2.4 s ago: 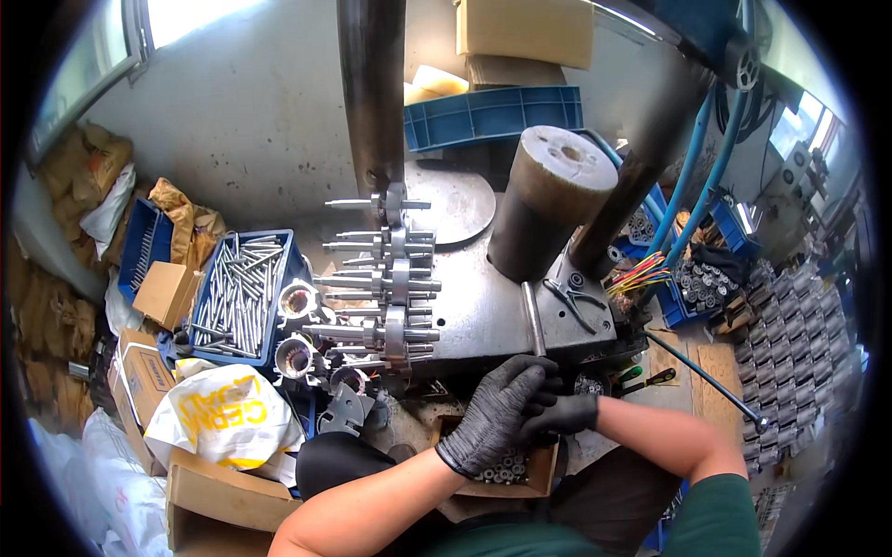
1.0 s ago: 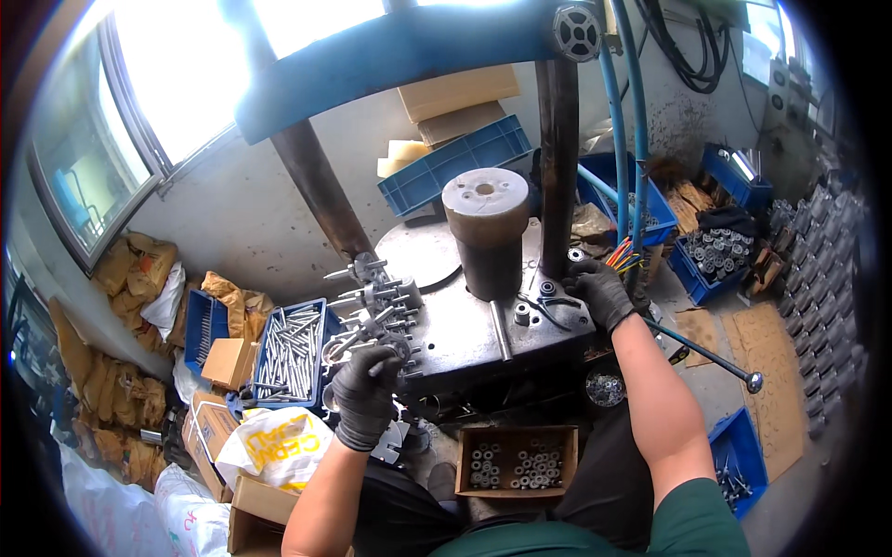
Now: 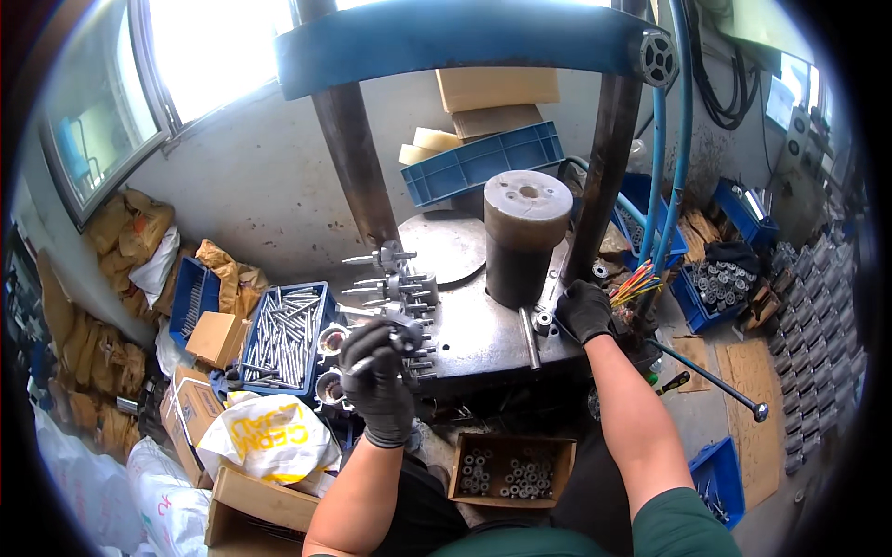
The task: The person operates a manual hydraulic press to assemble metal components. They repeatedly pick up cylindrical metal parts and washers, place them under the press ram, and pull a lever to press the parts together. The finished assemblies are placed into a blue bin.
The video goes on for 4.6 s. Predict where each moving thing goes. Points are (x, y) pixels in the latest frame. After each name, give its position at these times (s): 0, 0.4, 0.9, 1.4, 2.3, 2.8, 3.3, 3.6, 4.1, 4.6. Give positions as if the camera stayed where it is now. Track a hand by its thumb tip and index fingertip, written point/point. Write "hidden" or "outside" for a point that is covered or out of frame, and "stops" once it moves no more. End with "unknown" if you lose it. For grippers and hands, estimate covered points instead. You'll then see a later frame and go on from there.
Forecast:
blue press lever with ball knob: (705, 373) (705, 373) (705, 373) (689, 364) (685, 379) (678, 395) (681, 395) (683, 395) (684, 393) (687, 381)
metal shaft with rotor: (396, 344) (529, 407) (552, 384) (519, 292) (533, 161) (539, 161) stops
small metal spacer ring: hidden (594, 234) (553, 193) (555, 190) hidden hidden hidden hidden hidden hidden
left hand: (390, 347)/(386, 332) (524, 381)/(536, 386) (556, 388)/(557, 370) (536, 312)/(515, 274) (558, 171)/(546, 145) (555, 169)/(542, 142) (557, 169)/(542, 141) (561, 169)/(543, 143) stops
right hand: (564, 296)/(571, 293) (592, 241)/(597, 242) (551, 194)/(558, 186) (707, 359)/(710, 347) (704, 434)/(705, 420) (690, 468)/(691, 460) (694, 465)/(694, 459) (695, 464)/(696, 458) (695, 463)/(697, 457) (714, 435)/(710, 426)

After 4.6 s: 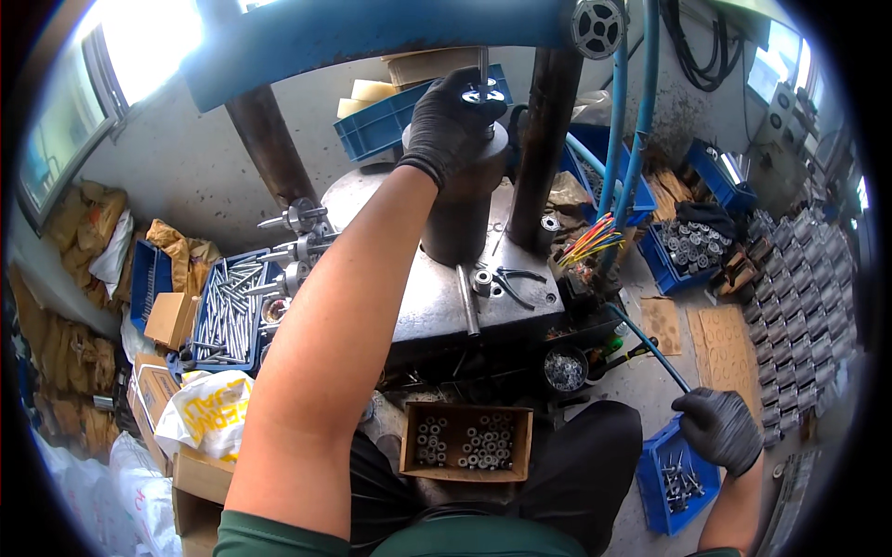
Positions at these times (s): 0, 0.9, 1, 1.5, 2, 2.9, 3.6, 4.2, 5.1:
blue press lever with ball knob: (655, 351) (668, 334) (660, 354) (659, 349) (659, 356) (665, 336) (680, 265) (688, 351) (688, 351)
metal shaft with rotor: (484, 97) (481, 99) (480, 97) (481, 99) (482, 99) (479, 103) (484, 120) (517, 425) (672, 484)
left hand: (502, 107)/(479, 78) (503, 107)/(477, 80) (501, 107)/(477, 80) (502, 107)/(477, 81) (503, 108)/(478, 83) (501, 110)/(480, 84) (496, 134)/(485, 90) (520, 435)/(534, 406) (390, 361)/(391, 353)
right hand: (685, 418)/(681, 408) (716, 374)/(708, 350) (686, 434)/(681, 418) (689, 424)/(684, 409) (684, 432)/(680, 423) (721, 356)/(719, 342) (697, 162)/(710, 175) (568, 472)/(606, 432) (690, 467)/(683, 463)

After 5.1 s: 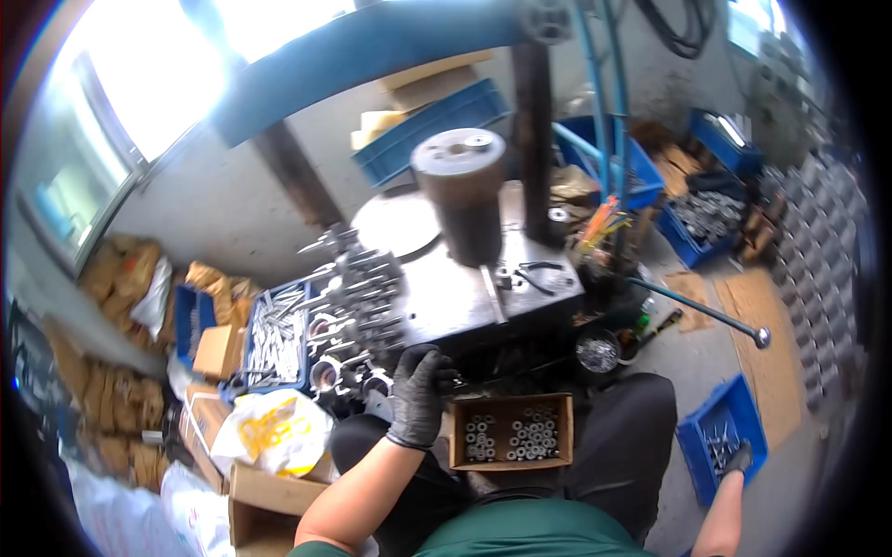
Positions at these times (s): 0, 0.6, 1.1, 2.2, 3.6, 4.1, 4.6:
blue press lever with ball knob: (694, 305) (694, 305) (694, 305) (694, 305) (694, 305) (694, 305) (678, 295)
metal shaft with rotor: hidden (367, 329) (429, 356) (514, 358) (463, 120) stops
small metal washer: hidden hidden (524, 285) (488, 141) (474, 146) (478, 146) hidden
left hand: (431, 354)/(432, 349) (344, 323)/(352, 329) (427, 368)/(435, 352) (525, 357)/(520, 344) (472, 126)/(461, 106) (475, 129)/(461, 101) (482, 129)/(467, 104)
right hand: (741, 436)/(733, 433) (603, 342)/(599, 329) (524, 290)/(519, 277) (492, 145)/(497, 135) (532, 305)/(517, 293) (535, 318)/(520, 307) (696, 322)/(692, 309)

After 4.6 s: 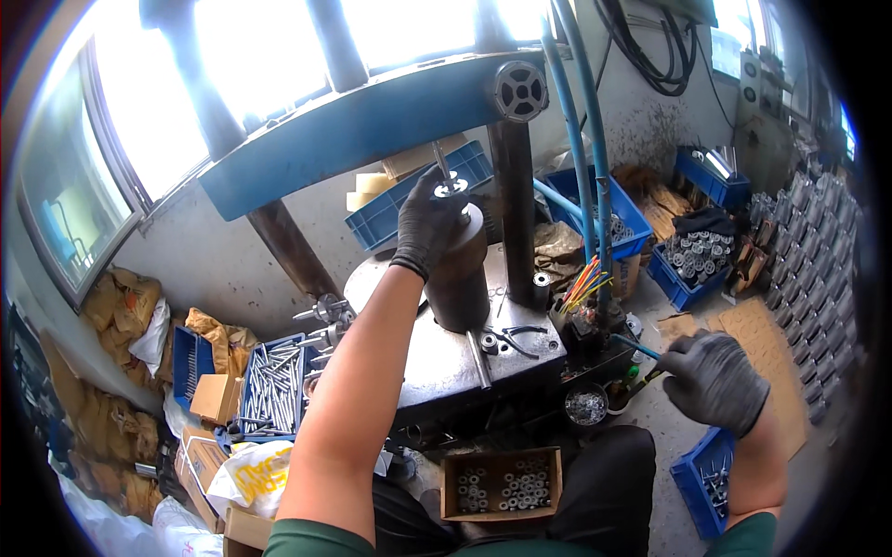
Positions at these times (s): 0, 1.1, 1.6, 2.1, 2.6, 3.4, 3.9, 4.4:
blue press lever with ball knob: (655, 355) (660, 378) (657, 377) (659, 375) (660, 375) (667, 324) (650, 292) (647, 364)
metal shaft with rotor: (450, 189) (451, 187) (447, 187) (453, 188) (453, 189) (458, 187) (457, 193) (531, 415)
left hand: (464, 197)/(450, 171) (469, 198)/(451, 171) (459, 190)/(450, 171) (461, 187)/(452, 170) (464, 189)/(453, 172) (471, 191)/(456, 171) (473, 205)/(453, 169) (535, 432)/(533, 387)
right hand: (672, 383)/(668, 370) (687, 446)/(686, 440) (690, 444)/(684, 438) (691, 441)/(685, 435) (693, 443)/(685, 436) (706, 263)/(701, 247) (664, 188)/(665, 179) (666, 399)/(668, 376)

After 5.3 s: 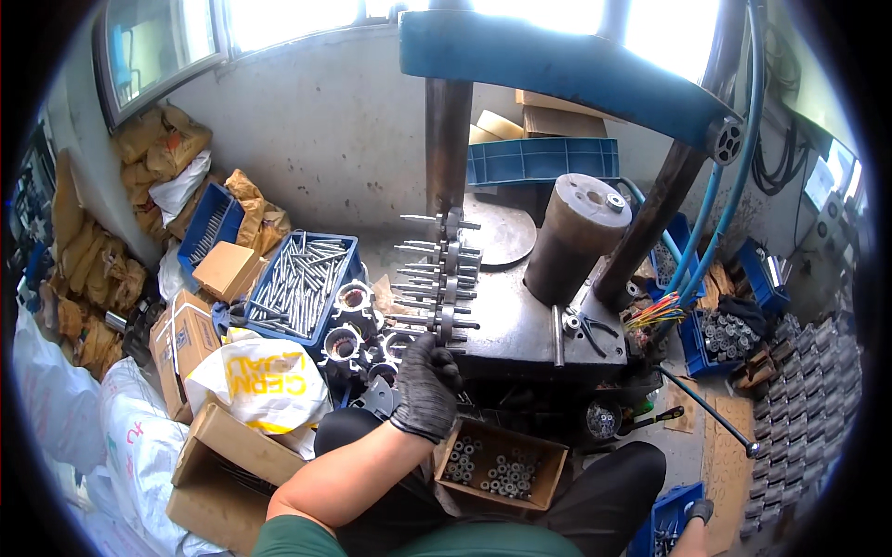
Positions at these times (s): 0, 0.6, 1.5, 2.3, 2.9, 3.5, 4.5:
metal shaft with rotor: (443, 324) (481, 333) (537, 331) (531, 330) (517, 328) (608, 167) (615, 173)
small metal washer: hidden hidden (601, 290) (618, 201) (625, 200) (625, 200) hidden
left hand: (433, 331)/(436, 348) (501, 349)/(498, 340) (544, 334)/(534, 319) (536, 346)/(532, 317) (523, 345)/(518, 309) (613, 185)/(611, 154) (628, 186)/(619, 156)
right hand: (691, 507)/(693, 506) (633, 408)/(634, 399) (602, 295)/(608, 290) (620, 203)/(624, 196) (579, 370)/(584, 365) (555, 390)/(558, 383) (718, 434)/(723, 415)

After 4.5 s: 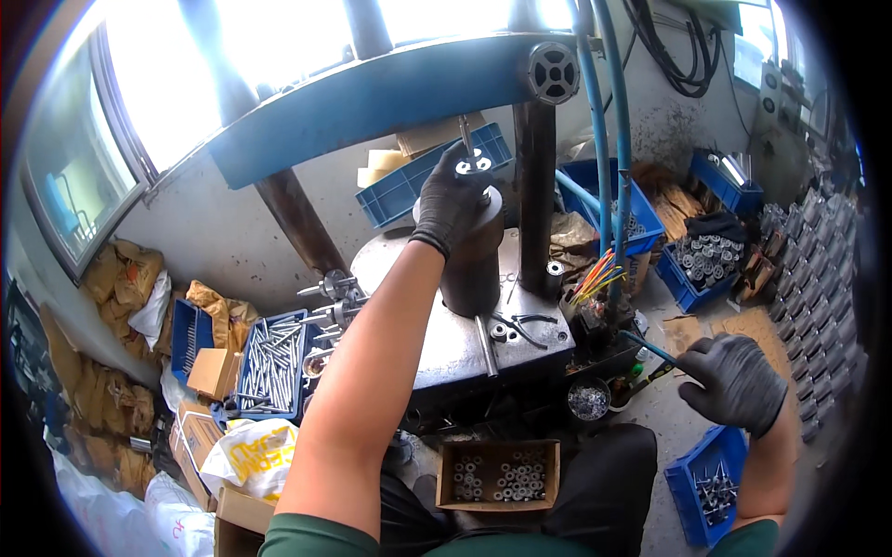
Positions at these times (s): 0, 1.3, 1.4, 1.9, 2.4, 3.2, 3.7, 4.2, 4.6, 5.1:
blue press lever with ball knob: (665, 356) (665, 373) (664, 371) (677, 329) (667, 360) (662, 373) (663, 376) (661, 366) (671, 298) (664, 300)
metal shaft with rotor: (472, 167) (475, 166) (474, 166) (473, 165) (474, 165) (477, 166) (478, 168) (476, 167) (482, 168) (500, 218)
left hand: (489, 175)/(472, 149) (490, 172)/(476, 150) (490, 171)/(474, 147) (490, 168)/(479, 148) (488, 168)/(475, 151) (493, 169)/(476, 154) (494, 172)/(481, 155) (491, 172)/(476, 152) (501, 175)/(482, 151) (521, 240)/(497, 200)
right hand: (686, 394)/(686, 371) (691, 438)/(685, 429) (691, 434)/(685, 426) (736, 271)/(734, 254) (708, 386)/(701, 369) (690, 436)/(684, 425) (690, 441)/(684, 433) (703, 401)/(697, 388) (722, 192)/(719, 178) (706, 189)/(706, 181)

